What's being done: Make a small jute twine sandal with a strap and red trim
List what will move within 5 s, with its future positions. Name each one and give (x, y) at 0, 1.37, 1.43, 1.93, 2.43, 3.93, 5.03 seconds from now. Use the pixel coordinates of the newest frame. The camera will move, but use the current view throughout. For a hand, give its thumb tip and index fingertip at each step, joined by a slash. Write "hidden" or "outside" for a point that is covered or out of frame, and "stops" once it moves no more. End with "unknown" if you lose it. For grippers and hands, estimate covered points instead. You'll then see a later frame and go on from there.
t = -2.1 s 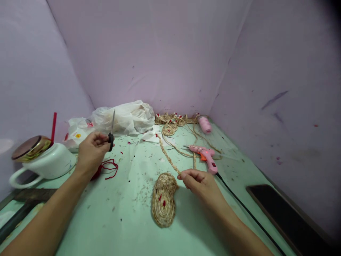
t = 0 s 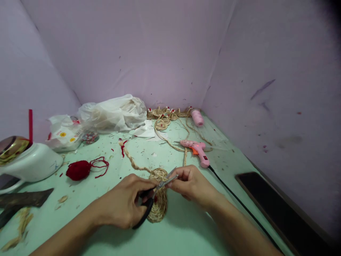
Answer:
black-handled scissors: (153, 191) (129, 157) (128, 157) (124, 161) stops
short jute braid with red tie: (139, 169) (140, 205) (140, 205) (138, 210) (136, 188) hidden (177, 224)
long jute twine length: (185, 155) (172, 150) (170, 145) (163, 133) hidden (161, 143) (161, 143)
red yarn with loose strand: (97, 165) (97, 165) (97, 165) (97, 165) (97, 165) (70, 171) (104, 173)
left hand: (143, 205)/(154, 202) (125, 163)/(126, 164) (127, 163)/(130, 165) (140, 188)/(141, 194) (139, 173)/(138, 180) (95, 180)/(98, 180) (152, 187)/(153, 193)
right hand: (164, 186)/(166, 187) (161, 140)/(164, 142) (160, 134)/(163, 135) (163, 112)/(164, 112) unknown

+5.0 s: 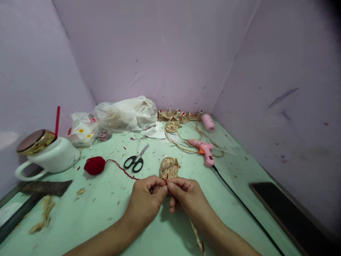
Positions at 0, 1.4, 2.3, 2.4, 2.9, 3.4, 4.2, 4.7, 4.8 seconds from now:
short jute braid with red tie: (193, 226) (191, 222) (193, 224) (193, 226) (192, 223) (194, 234) (184, 222) (191, 216) (194, 216)
red yarn with loose strand: (121, 169) (120, 168) (120, 170) (120, 171) (123, 172) (120, 177) stops
left hand: (167, 187)/(167, 193) (161, 187)/(163, 195) (166, 184)/(168, 192) (164, 183)/(165, 191) (169, 189)/(170, 202) (168, 183)/(166, 187) (167, 188)/(170, 196) (164, 184)/(167, 181) (165, 186)/(167, 184)
right hand: (164, 182)/(163, 188) (167, 184)/(163, 188) (167, 181)/(171, 190) (165, 184)/(168, 189) (173, 180)/(171, 183) (167, 188)/(173, 197) (171, 181)/(171, 184) (169, 178)/(170, 180) (169, 178)/(171, 179)

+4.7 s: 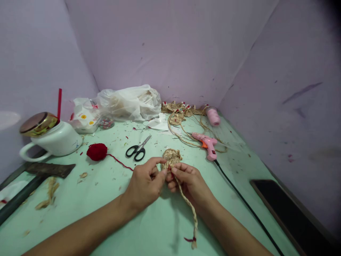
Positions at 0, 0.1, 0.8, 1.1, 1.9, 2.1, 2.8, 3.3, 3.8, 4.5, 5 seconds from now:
short jute braid with red tie: (190, 205) (193, 204) (187, 217) (191, 208) (203, 226) (198, 221) (202, 222) (181, 213) (181, 214) (194, 215) (210, 230)
left hand: (165, 173)/(168, 171) (166, 175)/(168, 174) (163, 182)/(162, 189) (164, 183)/(164, 188) (171, 182)/(173, 186) (170, 182)/(172, 185) (168, 181)/(171, 182) (168, 179)/(165, 186) (170, 174)/(175, 175) (172, 179)/(175, 183) (172, 179)/(180, 181)
right hand: (170, 168)/(172, 170) (171, 168)/(172, 169) (172, 177)/(170, 176) (176, 179)/(176, 177) (177, 182)/(177, 186) (176, 181)/(176, 186) (177, 183)/(174, 185) (174, 179)/(171, 180) (177, 181)/(175, 181) (179, 184)/(179, 184) (180, 186)/(178, 189)

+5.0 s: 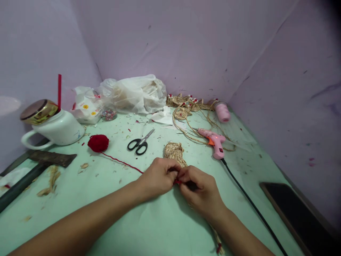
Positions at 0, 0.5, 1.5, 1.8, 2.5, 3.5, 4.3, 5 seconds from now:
short jute braid with red tie: (214, 233) (210, 232) (220, 253) (217, 250) (197, 225) (191, 214) (187, 213) (187, 216)
left hand: (175, 175)/(183, 179) (173, 175)/(178, 182) (170, 185)/(171, 187) (170, 190)/(170, 195) (171, 194)/(170, 196) (177, 177)/(178, 181) (178, 173)/(175, 189) (176, 187)/(174, 192)
right hand: (183, 183)/(181, 187) (183, 179)/(178, 184) (181, 194)/(180, 195) (184, 192)/(182, 199) (183, 182)/(190, 187) (189, 176)/(192, 181) (187, 178)/(190, 184) (185, 181)/(191, 189)

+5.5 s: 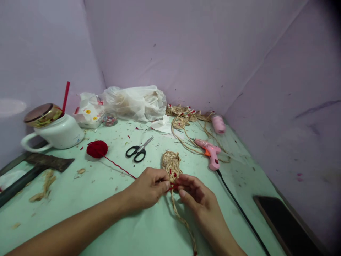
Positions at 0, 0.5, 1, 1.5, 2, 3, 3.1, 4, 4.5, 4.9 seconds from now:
black-handled scissors: (139, 149) (139, 149) (139, 149) (139, 150) (138, 144) (181, 219) (182, 219) (180, 209) stops
short jute braid with red tie: (180, 218) (187, 225) (204, 219) (211, 222) (212, 217) (195, 210) (198, 211) (202, 221) (207, 230) (202, 226)
red yarn with loose strand: (120, 168) (121, 171) (139, 182) (134, 185) (139, 187) (138, 169) stops
left hand: (172, 185)/(165, 192) (182, 183)/(173, 192) (162, 164)/(157, 165) (135, 147)/(135, 144) (135, 150)/(136, 145) (198, 248)/(187, 218) (199, 249)/(188, 219) (188, 238)/(188, 206) (192, 240)/(186, 204) (191, 239)/(186, 207)
right hand: (179, 189)/(179, 178) (177, 200)/(172, 186) (184, 186)/(184, 181) (190, 178)/(187, 175) (197, 175)/(194, 175) (197, 176)/(195, 175) (198, 176)/(197, 174) (195, 180)/(194, 182) (196, 180)/(195, 186) (196, 182)/(197, 191)

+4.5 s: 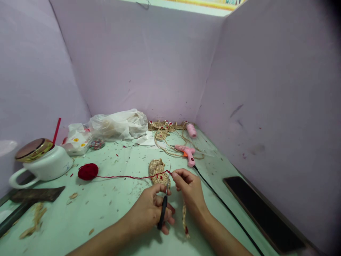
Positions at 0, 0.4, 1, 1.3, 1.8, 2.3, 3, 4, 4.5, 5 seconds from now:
black-handled scissors: (165, 199) (165, 200) (166, 202) (166, 204) (165, 199) (165, 200) (164, 197) (162, 195) (134, 164) (135, 170)
left hand: (174, 216)/(169, 195) (173, 216)/(170, 197) (173, 223)/(173, 199) (174, 226)/(174, 202) (172, 221)/(172, 200) (169, 223)/(173, 203) (166, 218)/(171, 198) (167, 217)/(171, 196) (136, 173)/(138, 165) (128, 172)/(133, 165)
right hand: (172, 173)/(173, 179) (173, 175)/(174, 182) (172, 179)/(172, 186) (172, 179)/(174, 186) (172, 179)/(174, 185) (172, 179)/(175, 186) (173, 179)/(175, 186) (173, 178)/(175, 185) (174, 173)/(176, 179) (173, 171)/(177, 179)

